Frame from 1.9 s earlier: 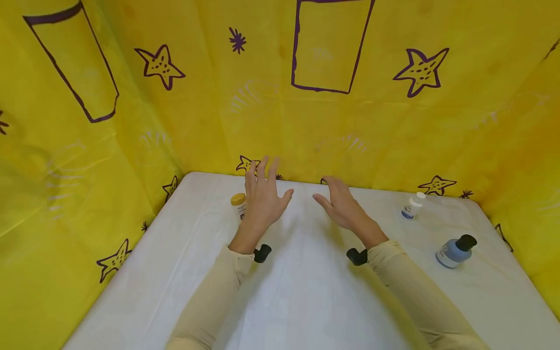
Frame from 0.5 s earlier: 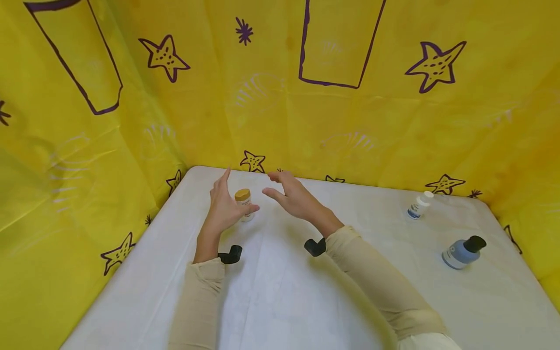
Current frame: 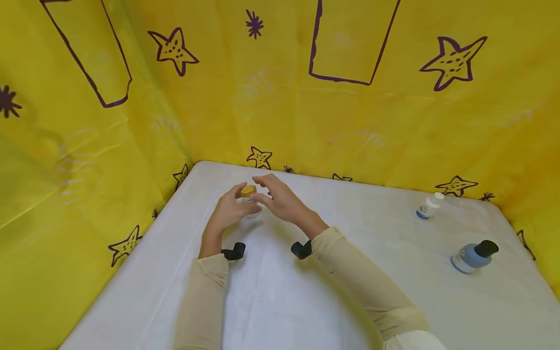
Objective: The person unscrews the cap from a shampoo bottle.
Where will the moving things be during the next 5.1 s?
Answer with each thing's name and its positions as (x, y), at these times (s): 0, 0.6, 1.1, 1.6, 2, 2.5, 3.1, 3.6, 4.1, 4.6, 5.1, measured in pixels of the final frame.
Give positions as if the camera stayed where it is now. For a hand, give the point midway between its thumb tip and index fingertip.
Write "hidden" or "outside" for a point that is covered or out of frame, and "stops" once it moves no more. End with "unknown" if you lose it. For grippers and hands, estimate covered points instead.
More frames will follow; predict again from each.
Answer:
small white shampoo bottle with purple label: (250, 202) (250, 203) (258, 201) (277, 201) (295, 198) (325, 192) (340, 200) (339, 206) stops
yellow bottle cap: (248, 191) (249, 195) (258, 192) (281, 191) (298, 188) (330, 184) (343, 191) (345, 198) (349, 202) (355, 199) (354, 203)
left hand: (250, 196) (255, 210) (261, 207) (278, 205) (295, 203) (324, 200) (336, 209) (336, 216) (340, 219) (344, 214) (341, 220)
right hand: (248, 189) (246, 196) (256, 193) (278, 193) (297, 190) (328, 185) (342, 193) (343, 200) (348, 204) (345, 202) (343, 205)

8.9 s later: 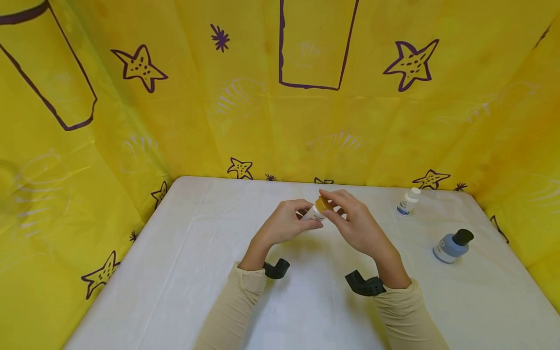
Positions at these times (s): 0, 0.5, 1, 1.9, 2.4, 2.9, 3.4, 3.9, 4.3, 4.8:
small white shampoo bottle with purple label: (315, 214) (314, 215) (315, 215) (295, 192) (292, 178) (295, 178) (295, 182) stops
yellow bottle cap: (322, 204) (324, 206) (326, 206) (323, 195) (321, 183) (320, 190) (317, 193) (316, 197) stops
left hand: (320, 221) (319, 224) (319, 224) (298, 191) (293, 174) (295, 173) (294, 177) (295, 180) (295, 180) (296, 171)
right hand: (319, 204) (318, 209) (318, 210) (321, 197) (320, 185) (319, 193) (317, 197) (317, 201) (317, 201) (328, 195)

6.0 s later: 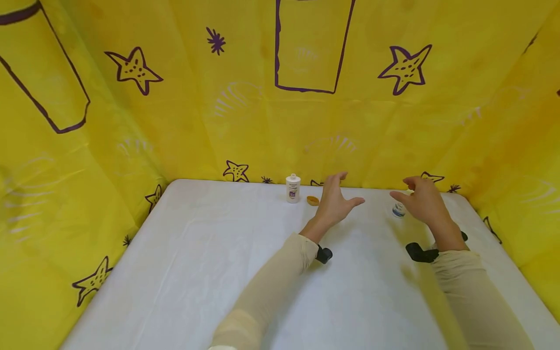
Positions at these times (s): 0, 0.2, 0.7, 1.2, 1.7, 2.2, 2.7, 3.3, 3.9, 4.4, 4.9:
small white bottle with blue label and white cap: (400, 207) (400, 207) (400, 207) (400, 207) (398, 204) (398, 204) (396, 202) (387, 196) (370, 194) (353, 196) (338, 201)
left hand: (354, 185) (364, 189) (383, 194) (396, 198) (403, 208) (402, 208) (399, 204) (394, 201) (376, 200) (361, 200) (345, 203)
right hand: (397, 187) (402, 186) (405, 187) (406, 189) (405, 194) (403, 197) (399, 194) (389, 185) (371, 184) (353, 187) (337, 193)

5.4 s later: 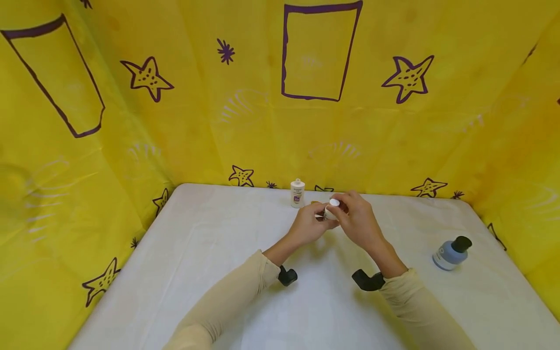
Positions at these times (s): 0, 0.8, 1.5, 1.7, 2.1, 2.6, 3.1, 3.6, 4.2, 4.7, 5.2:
small white bottle with blue label and white cap: (330, 212) (316, 224) (319, 234) stops
left hand: (337, 216) (322, 229) (322, 241) stops
right hand: (328, 205) (313, 217) (313, 228) (313, 228) (313, 221) (319, 225) stops

